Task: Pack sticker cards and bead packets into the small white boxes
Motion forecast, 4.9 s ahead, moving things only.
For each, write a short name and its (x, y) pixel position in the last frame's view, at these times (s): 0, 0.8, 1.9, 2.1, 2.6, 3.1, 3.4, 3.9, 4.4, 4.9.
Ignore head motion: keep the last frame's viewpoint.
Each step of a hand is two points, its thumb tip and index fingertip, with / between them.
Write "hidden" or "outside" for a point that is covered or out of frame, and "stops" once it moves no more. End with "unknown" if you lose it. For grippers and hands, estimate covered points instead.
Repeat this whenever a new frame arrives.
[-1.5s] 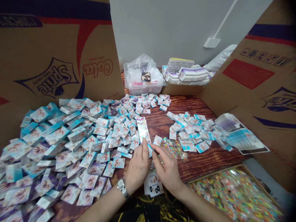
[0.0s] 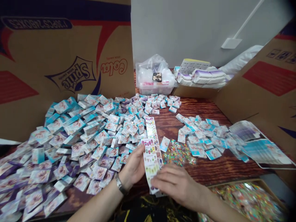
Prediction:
white and blue small box: (165, 144) (165, 144) hidden hidden (159, 152) (154, 159) (153, 162) (152, 160) (149, 157) (152, 155)
nail sticker card strip: (152, 163) (152, 155) (193, 145) (194, 148) (175, 140) (174, 142) (174, 142) (171, 139) (171, 138) (161, 150)
left hand: (147, 144)/(152, 146) (155, 167)/(157, 154) (175, 144)/(174, 141) (176, 140)/(177, 137) (163, 151)/(160, 145) (153, 161)/(151, 153) (154, 164)/(154, 154) (154, 166)/(153, 154) (152, 164)/(149, 150) (153, 161)/(154, 147)
right hand: (161, 185)/(152, 182) (158, 166)/(149, 158) (197, 150)/(195, 145) (196, 152)/(194, 149) (179, 141)/(177, 142) (175, 141)/(172, 140) (174, 141)/(170, 140) (170, 139)/(170, 138) (171, 138)/(169, 136) (164, 151)/(162, 153)

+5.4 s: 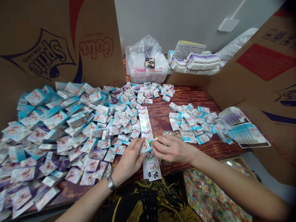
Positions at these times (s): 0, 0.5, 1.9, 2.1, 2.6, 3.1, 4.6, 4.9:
nail sticker card strip: (146, 128) (146, 128) (146, 128) (146, 128) (146, 128) (146, 128) (147, 142) (146, 133)
left hand: (145, 152)/(148, 139) (143, 150)/(148, 136) (143, 150)/(151, 137) (144, 150)/(151, 138) (144, 149)/(150, 137) (145, 149)/(146, 134) (149, 151)/(151, 143) (142, 142)/(155, 149)
right hand: (159, 150)/(153, 153) (155, 142)/(153, 140) (153, 141)/(152, 138) (154, 140)/(153, 135) (153, 142)/(152, 136) (153, 142)/(148, 139) (147, 140)/(143, 136) (155, 146)/(147, 142)

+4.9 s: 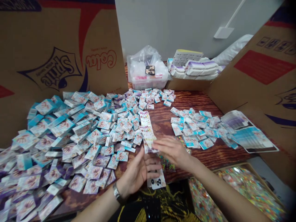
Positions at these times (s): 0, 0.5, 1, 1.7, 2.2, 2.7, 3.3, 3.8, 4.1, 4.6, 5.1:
nail sticker card strip: (149, 139) (153, 153) (147, 154) (123, 152) (143, 155) (164, 158) (165, 158) (175, 149) (189, 145) (189, 147) (183, 150)
nail sticker card strip: hidden (142, 125) (142, 125) (143, 125) (149, 146) (149, 130) stops
left hand: (145, 148)/(158, 156) (153, 154)/(159, 156) (149, 164)/(150, 157) (123, 151)/(126, 151) unknown
right hand: (159, 152)/(150, 148) (160, 148)/(155, 147) (149, 167)/(144, 159) (138, 152)/(132, 144) (163, 191)/(152, 181) (168, 155)/(163, 152) (169, 165)/(163, 162) (178, 149)/(175, 151) (188, 146)/(186, 145) (192, 147)/(187, 145) (182, 150)/(179, 148)

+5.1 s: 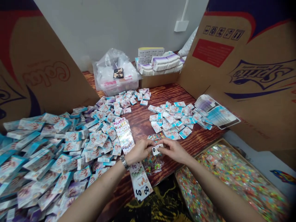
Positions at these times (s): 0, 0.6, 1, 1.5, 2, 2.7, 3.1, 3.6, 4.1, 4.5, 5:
white and blue small box: (156, 126) (156, 126) (156, 126) (154, 122) (140, 142) (132, 151) (132, 152) (130, 153) (131, 150) (129, 152) (127, 153)
nail sticker card strip: (157, 149) (158, 141) (163, 142) (167, 137) (147, 137) (135, 147) hidden hidden hidden hidden hidden
clear packet of colorful beads: hidden hidden hidden (165, 134) (147, 138) (134, 150) hidden hidden hidden hidden hidden
left hand: (152, 148)/(157, 149) (153, 144)/(156, 143) (158, 131)/(159, 130) (154, 129)/(156, 127) (131, 153)/(134, 137) (130, 158)/(131, 144) (127, 159)/(130, 147) (127, 161)/(133, 149) (126, 160)/(130, 150) (125, 161)/(128, 151) (126, 158)/(120, 144)
right hand: (158, 148)/(156, 146) (160, 142)/(157, 142) (165, 141)/(164, 140) (169, 136)/(168, 133) (148, 136)/(147, 135) (135, 149)/(136, 146) (132, 152)/(131, 148) (135, 151)/(129, 143) (132, 153)/(129, 146) (127, 153)/(127, 149) (129, 155)/(121, 150)

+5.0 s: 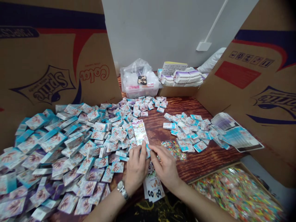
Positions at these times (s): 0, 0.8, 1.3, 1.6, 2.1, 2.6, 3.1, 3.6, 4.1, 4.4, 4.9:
white and blue small box: (168, 126) (168, 126) (168, 126) (168, 126) (168, 126) (168, 126) (168, 126) (168, 126) (170, 125) (155, 128) (143, 157)
nail sticker card strip: (141, 134) (146, 154) (143, 147) (144, 160) (143, 156) (151, 162) (163, 144) (160, 146) (157, 148) (169, 140) (154, 149)
clear packet of colorful beads: hidden hidden hidden hidden hidden hidden hidden hidden hidden (170, 144) (155, 155)
left hand: (146, 156)/(146, 141) (121, 137)/(119, 123) (138, 156)/(153, 163) (141, 151)/(146, 151) (146, 168)/(147, 154) (151, 165)/(152, 164) (151, 143)/(151, 142) (155, 141)/(157, 139) (174, 126)/(173, 122) (161, 128)/(163, 127) (139, 148)/(146, 154)
right hand: (153, 153)/(147, 147) (147, 158)/(140, 143) (150, 156)/(143, 153) (155, 174)/(144, 171) (148, 167)/(141, 162) (152, 162)/(150, 157) (167, 142)/(165, 144) (155, 149)/(153, 145) (159, 148)/(158, 147) (173, 140)/(172, 141) (159, 150)/(152, 151)

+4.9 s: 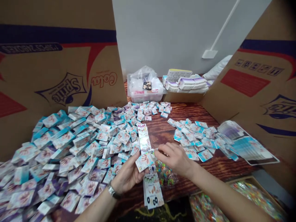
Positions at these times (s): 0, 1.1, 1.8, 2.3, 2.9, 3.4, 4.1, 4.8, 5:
nail sticker card strip: (155, 154) (149, 155) hidden hidden hidden hidden hidden hidden hidden
clear packet of colorful beads: (156, 159) (151, 162) (150, 159) (149, 157) hidden hidden hidden hidden hidden
left hand: (140, 151)/(148, 158) (149, 168)/(145, 155) (143, 167)/(147, 154) (142, 166)/(146, 153) (145, 169)/(155, 158) (144, 166)/(153, 153) (144, 166)/(150, 153) (146, 164)/(144, 147) (146, 164)/(144, 147)
right hand: (160, 155)/(153, 155) (155, 160)/(149, 157) (152, 160)/(152, 156) (152, 159)/(150, 158) (152, 168)/(146, 157) (154, 161)/(149, 158) (152, 158)/(150, 154) (152, 163)/(148, 152) (151, 164)/(148, 153)

